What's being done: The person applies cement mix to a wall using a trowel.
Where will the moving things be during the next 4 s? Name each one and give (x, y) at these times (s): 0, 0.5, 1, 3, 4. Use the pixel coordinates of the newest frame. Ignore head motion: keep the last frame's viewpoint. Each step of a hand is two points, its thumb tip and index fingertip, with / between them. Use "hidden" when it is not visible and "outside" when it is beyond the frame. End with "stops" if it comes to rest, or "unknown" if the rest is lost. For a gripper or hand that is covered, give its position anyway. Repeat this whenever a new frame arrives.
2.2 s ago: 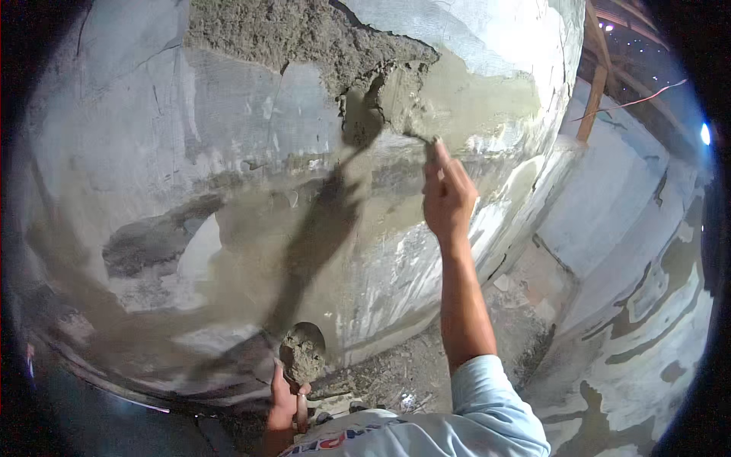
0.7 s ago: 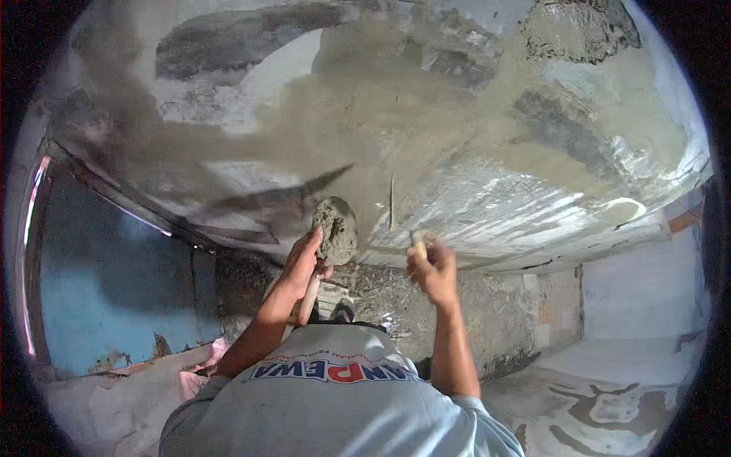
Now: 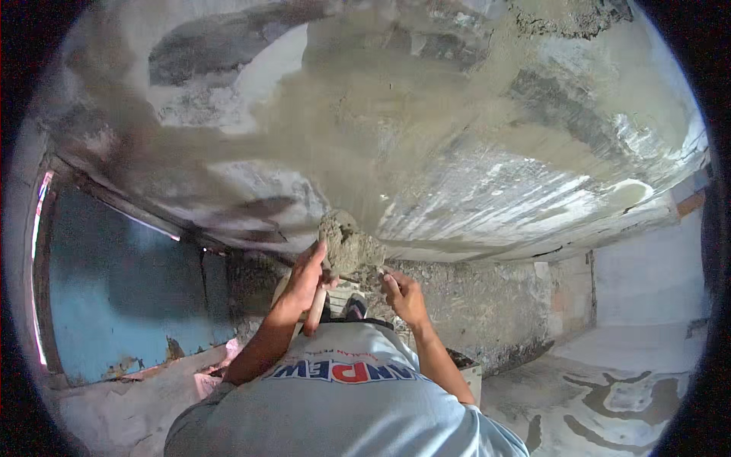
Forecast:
pointed trowel with yellowish handle: (368, 258) (355, 265) (423, 191) (615, 28) outside
rounded trowel with wooden handle: (335, 251) (328, 248) (341, 239) (332, 232) (321, 229)
left hand: (321, 242)/(335, 250) (325, 242)/(334, 252) (312, 221)/(338, 229) (306, 217)/(333, 228) (296, 218)/(323, 227)
right hand: (388, 278)/(383, 272) (373, 279)/(366, 291) (425, 244)/(413, 227) (618, 81)/(630, 63) (542, 27)/(557, 7)

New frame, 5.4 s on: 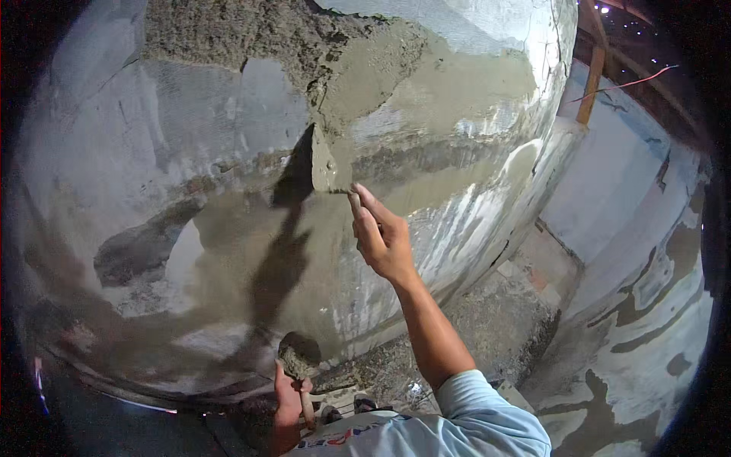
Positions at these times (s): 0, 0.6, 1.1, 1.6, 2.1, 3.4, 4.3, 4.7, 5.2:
pointed trowel with yellowish handle: (331, 170) (349, 94) (307, 144) (423, 70) (315, 160) (350, 251) (337, 357) (329, 375) (321, 370)
rounded trowel with wooden handle: (299, 361) (284, 377) (286, 367) (267, 376) (278, 368) (279, 368) (319, 386) (304, 385) (298, 372)
left hand: (273, 361)/(297, 357) (260, 376)/(283, 369) (260, 366)/(285, 364) (239, 375)/(263, 369) (251, 365)/(277, 365) (253, 367)/(274, 359) (300, 377)/(316, 387) (311, 382)/(311, 385) (300, 366)/(301, 364)
right hand: (360, 212)/(355, 189) (368, 141)/(375, 117) (342, 196)/(337, 171) (442, 112)/(446, 92) (335, 212)/(337, 189) (389, 266)/(379, 251) (360, 354)/(362, 363) (349, 370)/(356, 380) (343, 376)/(349, 390)

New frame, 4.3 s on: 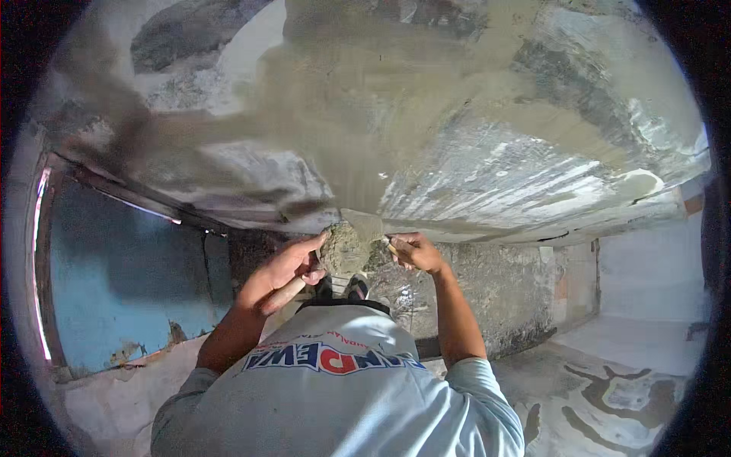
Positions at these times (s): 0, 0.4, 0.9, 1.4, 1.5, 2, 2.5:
pointed trowel with yellowish handle: (369, 232) (351, 248) (346, 239) (393, 170) (446, 112) outside hidden
rounded trowel with wooden handle: (336, 256) (321, 247) (322, 229) (328, 219) (336, 213) (320, 213) (322, 211)
left hand: (321, 237)/(331, 256) (330, 249)/(328, 251) (328, 224)/(329, 222) (294, 202)/(327, 213) (299, 202)/(329, 211) (285, 201)/(315, 204) (287, 200)/(320, 205)
right hand: (393, 242)/(389, 252) (374, 254)/(374, 269) (364, 257)/(362, 275) (399, 219)/(388, 205) (440, 190)/(444, 160) (532, 18)/outside unknown

